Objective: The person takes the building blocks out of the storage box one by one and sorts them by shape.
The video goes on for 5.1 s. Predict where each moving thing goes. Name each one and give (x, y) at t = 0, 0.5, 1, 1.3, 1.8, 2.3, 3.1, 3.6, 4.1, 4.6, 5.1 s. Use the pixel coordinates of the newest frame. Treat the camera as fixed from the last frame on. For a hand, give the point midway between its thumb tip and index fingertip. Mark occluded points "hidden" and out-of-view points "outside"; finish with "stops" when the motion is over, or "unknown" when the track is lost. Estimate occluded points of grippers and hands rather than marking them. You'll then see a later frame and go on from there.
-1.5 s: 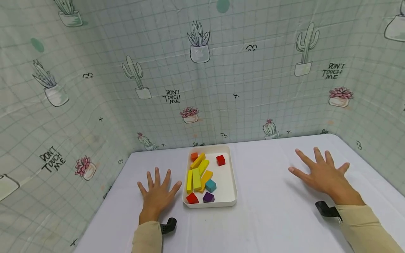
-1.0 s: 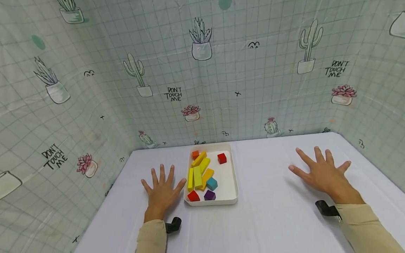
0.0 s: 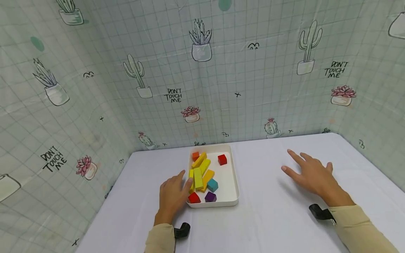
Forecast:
teal cube block: (213, 185) (213, 185) (213, 185) (213, 185) (213, 185) (213, 185) (211, 184) (212, 184) (212, 181) (213, 177) (221, 163)
right hand: (286, 158) (276, 162) (253, 163) (242, 163) (223, 167) (212, 175) (212, 184) (213, 183) (214, 180) (213, 175) (221, 162)

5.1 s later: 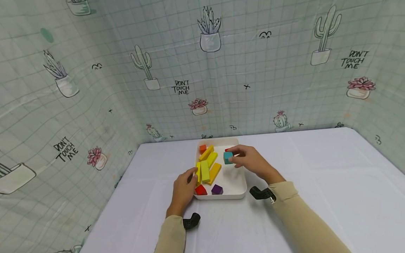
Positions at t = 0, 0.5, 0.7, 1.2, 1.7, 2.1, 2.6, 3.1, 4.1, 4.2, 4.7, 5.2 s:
teal cube block: (228, 157) (244, 152) (249, 152) stops
right hand: (229, 156) (246, 148) (250, 149) (255, 149) (253, 150) (254, 150) (255, 150) (257, 147) (232, 160) (229, 162) (219, 173) (217, 180)

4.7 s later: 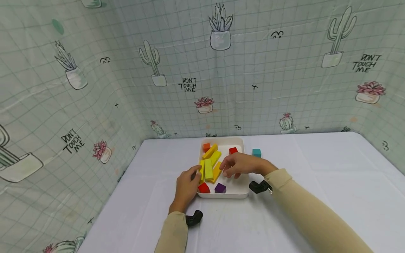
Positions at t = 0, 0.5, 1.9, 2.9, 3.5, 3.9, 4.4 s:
purple cube block: (220, 188) (220, 188) (219, 187) (226, 168) (236, 161) (249, 154) (263, 152)
right hand: (223, 172) (222, 180) (222, 186) (227, 166) (237, 159) (251, 151) (264, 149)

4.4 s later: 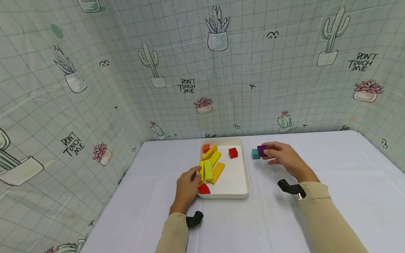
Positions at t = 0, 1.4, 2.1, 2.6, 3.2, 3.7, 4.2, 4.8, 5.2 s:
right hand: (263, 148) (266, 149) (266, 149) (265, 150) (271, 147) (260, 141) (243, 141) (234, 144) (232, 147)

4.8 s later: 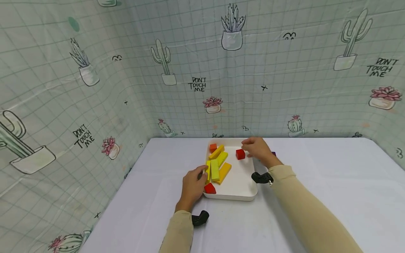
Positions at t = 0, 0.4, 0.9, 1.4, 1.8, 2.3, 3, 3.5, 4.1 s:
red cube block: (240, 154) (240, 154) (239, 155) (238, 155) (238, 155) (237, 155) (241, 149) (247, 152) (256, 154)
right hand: (242, 145) (241, 148) (240, 151) (240, 153) (240, 154) (240, 152) (245, 147) (250, 149) (258, 149)

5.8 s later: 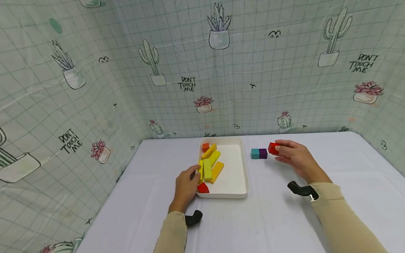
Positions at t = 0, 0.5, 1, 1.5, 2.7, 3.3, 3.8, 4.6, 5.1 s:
right hand: (275, 143) (276, 144) (274, 147) (271, 149) (265, 143) (239, 156) (223, 164) (212, 177) (207, 180)

